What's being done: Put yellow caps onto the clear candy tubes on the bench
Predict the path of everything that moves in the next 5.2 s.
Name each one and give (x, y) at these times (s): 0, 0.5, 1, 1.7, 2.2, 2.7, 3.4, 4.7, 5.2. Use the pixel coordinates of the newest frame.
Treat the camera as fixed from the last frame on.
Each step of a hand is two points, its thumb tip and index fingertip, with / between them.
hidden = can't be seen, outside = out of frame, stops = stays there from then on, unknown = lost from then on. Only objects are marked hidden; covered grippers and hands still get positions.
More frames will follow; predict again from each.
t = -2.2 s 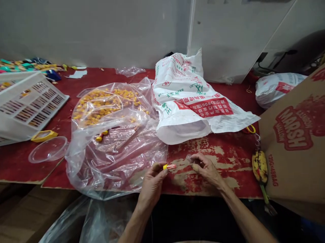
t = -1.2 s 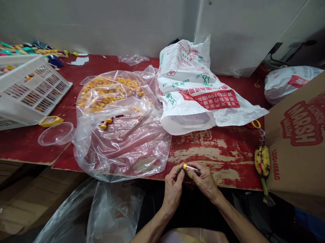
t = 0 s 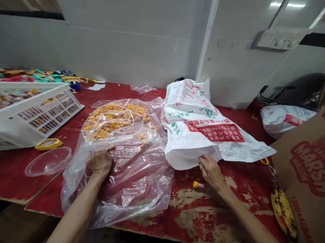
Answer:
yellow cap with candy stick: hidden (145, 190) (191, 227) (215, 197) hidden hidden (207, 182) stops
clear candy tube: hidden hidden (200, 215) (224, 193) hidden hidden (216, 179) stops
yellow cap with candy stick: hidden hidden hidden hidden hidden (122, 159) (187, 211) (192, 195) (189, 202)
clear candy tube: hidden hidden hidden hidden hidden hidden (206, 207) hidden (198, 209)
left hand: (108, 154)/(107, 156) (146, 189)/(143, 184) (188, 219)/(186, 210) (167, 199)/(171, 192) (118, 146)/(117, 151) (128, 158)/(123, 158) (192, 220)/(188, 211) (132, 153)/(136, 153) (146, 145)/(146, 144)
right hand: (200, 163)/(196, 159) (187, 147)/(188, 144) (196, 220)/(192, 212) (217, 192)/(217, 194) (212, 184)/(216, 191) (200, 162)/(198, 161) (203, 212)/(207, 204) (198, 207)/(194, 196) (195, 150)/(192, 149)

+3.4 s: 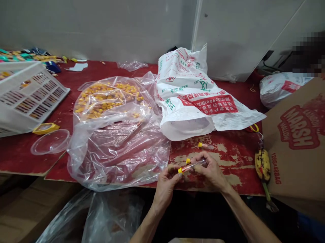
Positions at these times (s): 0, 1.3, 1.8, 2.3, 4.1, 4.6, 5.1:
yellow cap with candy stick: (181, 170) (185, 160) (183, 164) stops
yellow cap with candy stick: hidden hidden (140, 123) (147, 154) hidden hidden (198, 138)
left hand: (183, 173)/(180, 169) (126, 129)/(130, 128) (140, 121)/(140, 120) (149, 155)/(145, 149) (109, 131)/(111, 133) unknown
right hand: (192, 167)/(196, 163) (190, 166)/(186, 159) (188, 123)/(185, 123) (173, 122)/(171, 121) unknown

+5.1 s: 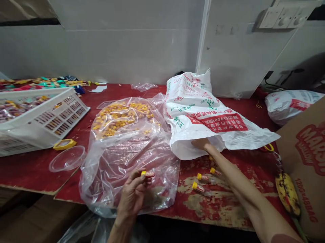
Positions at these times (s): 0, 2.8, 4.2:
yellow cap with candy stick: (145, 174) hidden (246, 162)

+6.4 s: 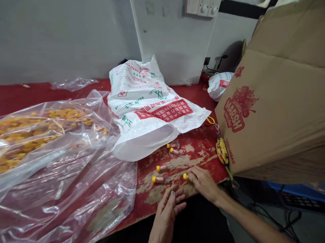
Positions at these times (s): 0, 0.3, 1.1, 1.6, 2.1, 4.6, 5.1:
yellow cap with candy stick: hidden hidden (190, 145) (186, 164) (181, 192) hidden hidden
yellow cap with candy stick: (185, 176) (180, 185) (159, 218) (155, 227) (154, 213) hidden hidden
clear candy tube: (178, 197) (172, 206) (162, 231) outside (157, 229) hidden hidden
left hand: (173, 190)/(178, 185) (165, 192)/(165, 186) (164, 214)/(169, 209) (147, 217)/(164, 215) (143, 211)/(156, 201) unknown
right hand: (187, 175)/(185, 178) (186, 169)/(182, 168) (197, 149)/(193, 146) (184, 183)/(188, 185) (183, 183)/(186, 188) unknown

